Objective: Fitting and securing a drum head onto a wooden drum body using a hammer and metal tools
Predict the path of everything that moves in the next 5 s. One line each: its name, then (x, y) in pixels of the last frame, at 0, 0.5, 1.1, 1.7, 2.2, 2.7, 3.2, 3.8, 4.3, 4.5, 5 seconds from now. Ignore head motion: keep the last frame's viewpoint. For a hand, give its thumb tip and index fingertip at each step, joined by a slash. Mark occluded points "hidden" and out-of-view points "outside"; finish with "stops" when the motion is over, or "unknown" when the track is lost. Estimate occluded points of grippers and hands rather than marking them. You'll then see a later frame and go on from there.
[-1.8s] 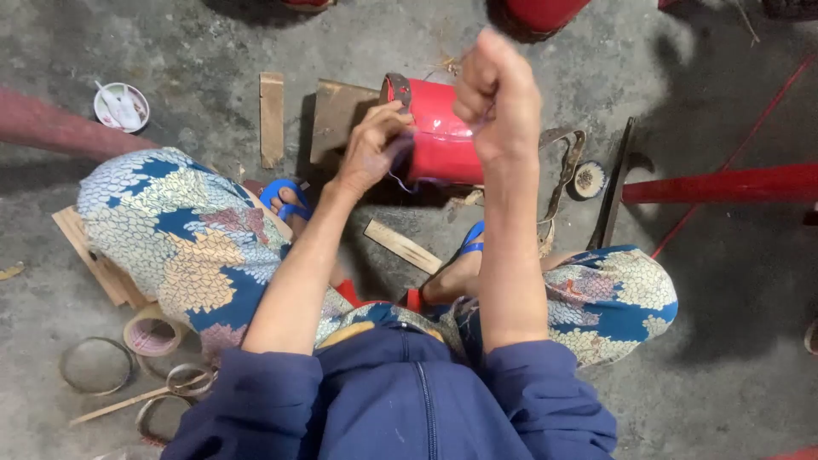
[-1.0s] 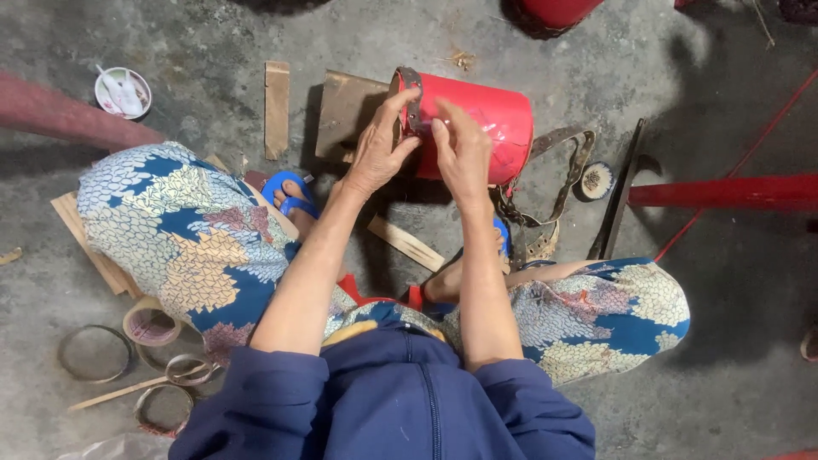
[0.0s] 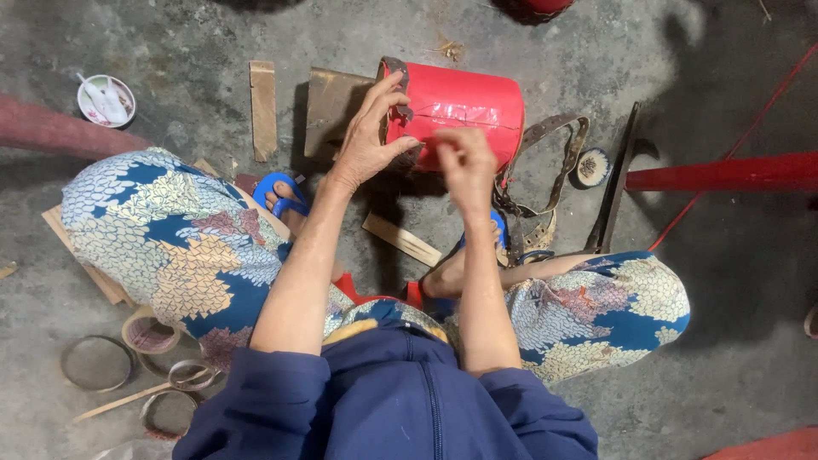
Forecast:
dark perforated leather band: (400, 110) (400, 111) (402, 111) (399, 109) (387, 94) (385, 93) (396, 101) (394, 104) (393, 97) (391, 97) (390, 90)
thin purple string: (432, 123) (426, 143) (432, 117) (427, 118) (400, 113) (389, 114) (393, 108) stops
left hand: (417, 140)/(412, 106) (419, 143)/(414, 107) (421, 159)/(414, 109) (404, 142)/(405, 94) (387, 91)/(388, 95) (377, 83)/(377, 88) (378, 93)/(385, 74) (389, 92)/(396, 87) (380, 72)/(384, 76) (377, 75)/(380, 77) (391, 112)/(398, 98)
right hand: (443, 143)/(436, 135) (426, 150)/(423, 144) (463, 119)/(467, 121) (443, 116)/(445, 117) (408, 117)/(414, 115) (394, 114)/(397, 112) (397, 109)/(418, 97) (393, 114)/(400, 105) (387, 111)/(395, 106) (396, 109)/(399, 95) (396, 107)/(393, 106)

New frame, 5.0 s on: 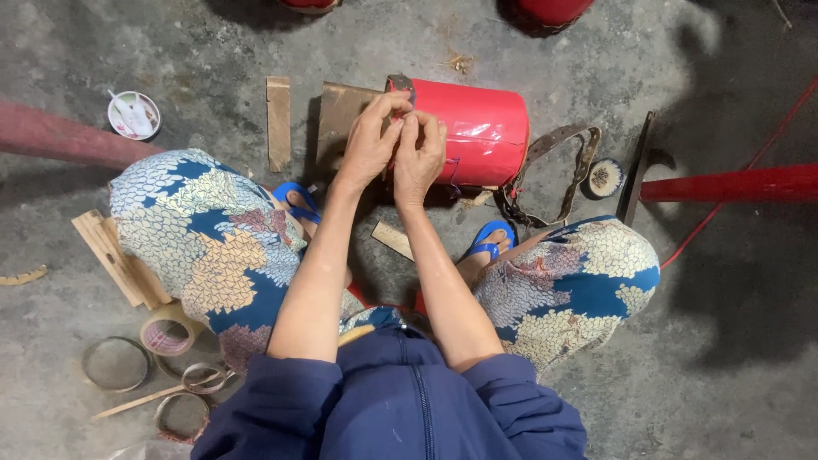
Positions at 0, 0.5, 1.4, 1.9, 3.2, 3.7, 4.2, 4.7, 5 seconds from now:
dark perforated leather band: (404, 102) (406, 104) (409, 117) (406, 111) (407, 108) (408, 106) (406, 109) (403, 109) (400, 120)
thin purple string: (405, 116) (409, 111) (413, 145) (416, 137) (411, 130) (415, 123) (413, 136) stops
left hand: (404, 122)/(412, 109) (407, 135)/(410, 125) (401, 123)/(405, 130) (408, 122)/(410, 123) (412, 129)/(411, 138) (411, 129)/(412, 136) (407, 152)/(411, 158) (415, 161)/(418, 166) (420, 152)/(414, 161)
right hand: (409, 118)/(406, 117) (414, 117)/(411, 118) (459, 130)/(449, 121) (427, 125)/(428, 126) (418, 111)/(413, 128) (432, 99)/(419, 109) (428, 83)/(428, 103) (413, 80)/(415, 101) (397, 83)/(409, 103)

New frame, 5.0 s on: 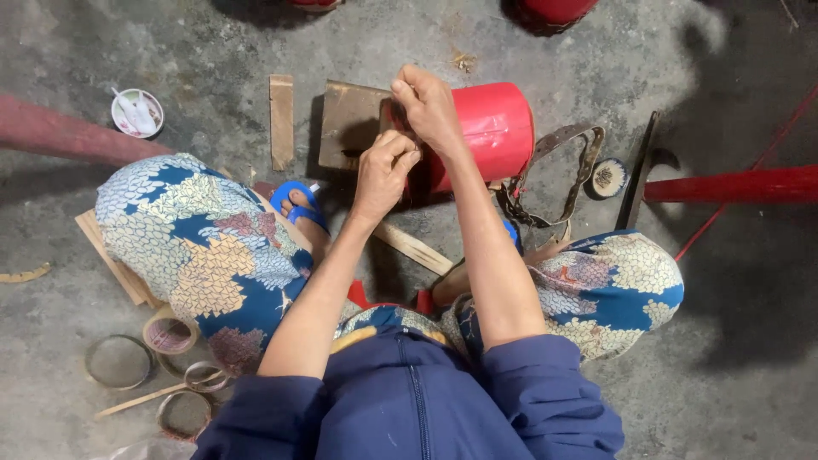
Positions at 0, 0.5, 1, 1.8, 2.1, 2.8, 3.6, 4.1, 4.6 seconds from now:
dark perforated leather band: (396, 120) (397, 129) (394, 126) (411, 148) (413, 144) (409, 151) (417, 159) stops
thin purple string: (408, 132) (427, 134) (420, 143) (417, 125) (418, 121) (415, 136) (420, 136) stops
left hand: (416, 152)/(410, 161) (415, 145)/(414, 158) (419, 144)/(417, 152) (416, 197)/(410, 108) (420, 194)/(415, 111) (443, 177)/(419, 138) (418, 151)/(421, 151) (418, 144)/(418, 146) (422, 136)/(424, 140)
right hand: (393, 81)/(406, 102) (434, 130)/(438, 126) (408, 156)/(412, 154) (415, 136)/(419, 145) (414, 133)/(419, 143) (418, 130)/(424, 142) (420, 122)/(427, 133) (423, 121)/(429, 135) (440, 112)/(438, 129)

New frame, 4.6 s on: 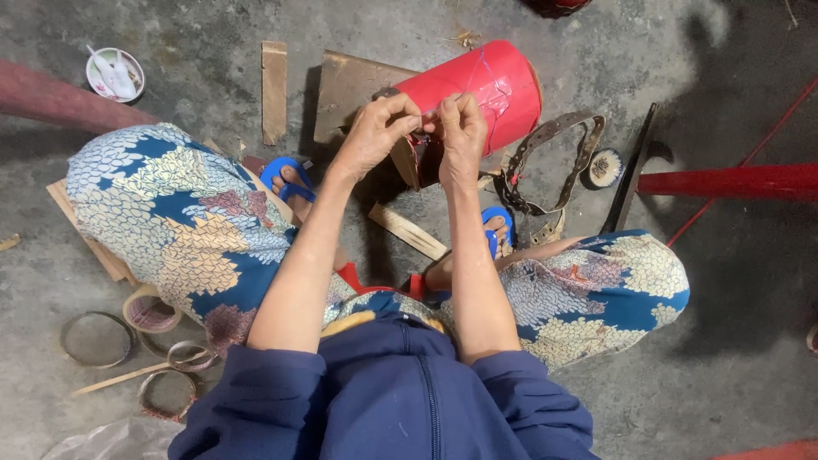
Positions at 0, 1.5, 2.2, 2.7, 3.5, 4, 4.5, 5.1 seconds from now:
thin purple string: (427, 121) (422, 118) (430, 126) (431, 124) (427, 131) (427, 146) (425, 148) (418, 129)
left hand: (425, 120)/(427, 124) (410, 132)/(391, 127) (429, 122)/(429, 135) (430, 121)/(432, 134) (429, 116)/(429, 128) (408, 112)/(408, 133) (398, 118)/(410, 122) (396, 85)/(396, 98)
right hand: (445, 95)/(442, 114) (422, 85)/(428, 107) (418, 136)/(429, 132) (426, 137)/(434, 127) (427, 140)/(430, 137) (442, 155)/(442, 164) (446, 177)/(443, 179) (447, 149)/(448, 156)

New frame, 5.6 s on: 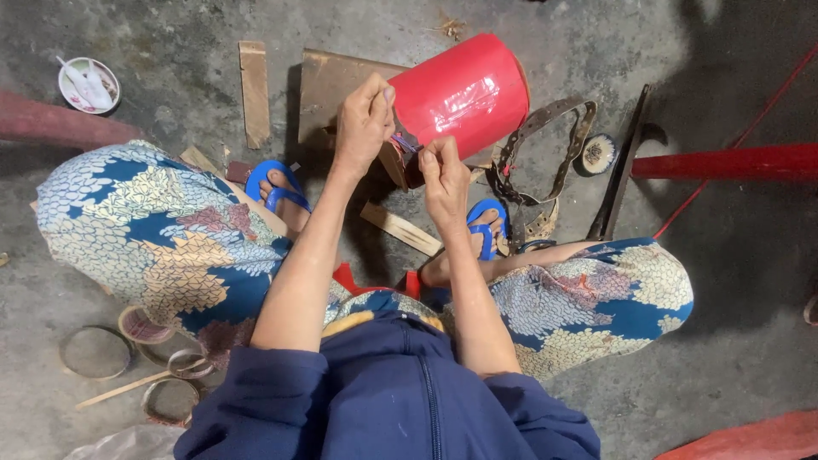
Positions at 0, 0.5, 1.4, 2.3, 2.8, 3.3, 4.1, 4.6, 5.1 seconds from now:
dark perforated leather band: (404, 141) (401, 148) (390, 152) (400, 181) stops
thin purple string: (404, 141) (400, 147) (424, 155) (414, 170) (411, 172) (414, 162) (414, 160) (415, 156) (412, 149)
left hand: (391, 87)/(384, 111) (379, 77)/(378, 97) (453, 90)/(452, 114) (409, 153)/(407, 154) (409, 152)/(404, 154) (409, 154)/(404, 154) (410, 154)/(405, 155) (410, 152)/(406, 152) (409, 154)/(403, 148)
right hand: (428, 152)/(430, 164) (420, 170)/(411, 178) (415, 152)/(411, 148) (431, 166)/(426, 173) (423, 176)/(417, 181) (429, 155)/(429, 158) (424, 154)/(422, 154) (423, 154)/(420, 157) (425, 142)/(417, 153)

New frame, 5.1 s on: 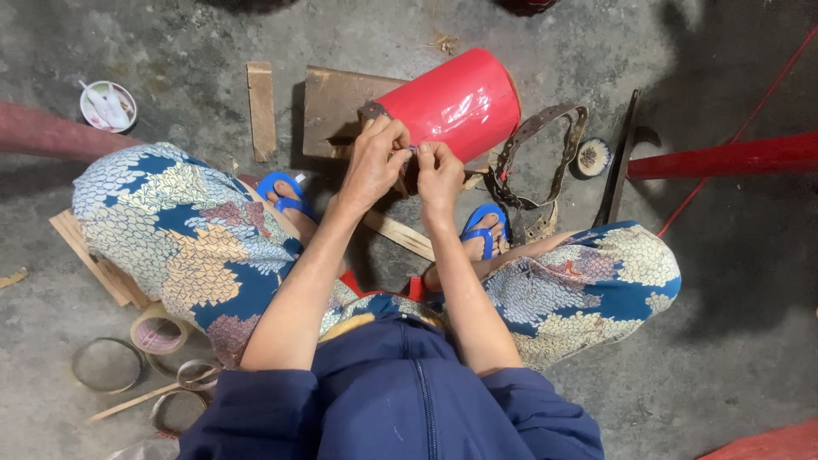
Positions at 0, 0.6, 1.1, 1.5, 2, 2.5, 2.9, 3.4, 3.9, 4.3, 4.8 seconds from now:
dark perforated leather band: (403, 156) (403, 156) (403, 156) (397, 142) (399, 144) (398, 149) (414, 171) (403, 152) (412, 149) (401, 149) (401, 149)
metal scissors: hidden hidden hidden hidden (546, 259) (546, 259) (546, 259) (546, 259) (561, 258) (539, 230) (497, 179)
left hand: (410, 154)/(405, 148) (378, 132)/(385, 131) (381, 122)/(380, 129) (353, 111)/(346, 102) (371, 117)/(351, 98) (352, 120)/(336, 103) (405, 146)/(412, 140) (428, 162)/(407, 149) (379, 117)/(390, 108) (405, 132)/(400, 121) (399, 132)/(394, 130)
right hand: (425, 144)/(418, 154) (422, 152)/(424, 168) (433, 160)/(430, 175) (427, 161)/(435, 152) (430, 167)/(431, 156) (615, 227)/(641, 224) (731, 347)/(742, 346) (596, 291)/(600, 286) (521, 255)/(536, 268) (552, 238)/(560, 244) (501, 215)/(530, 185)

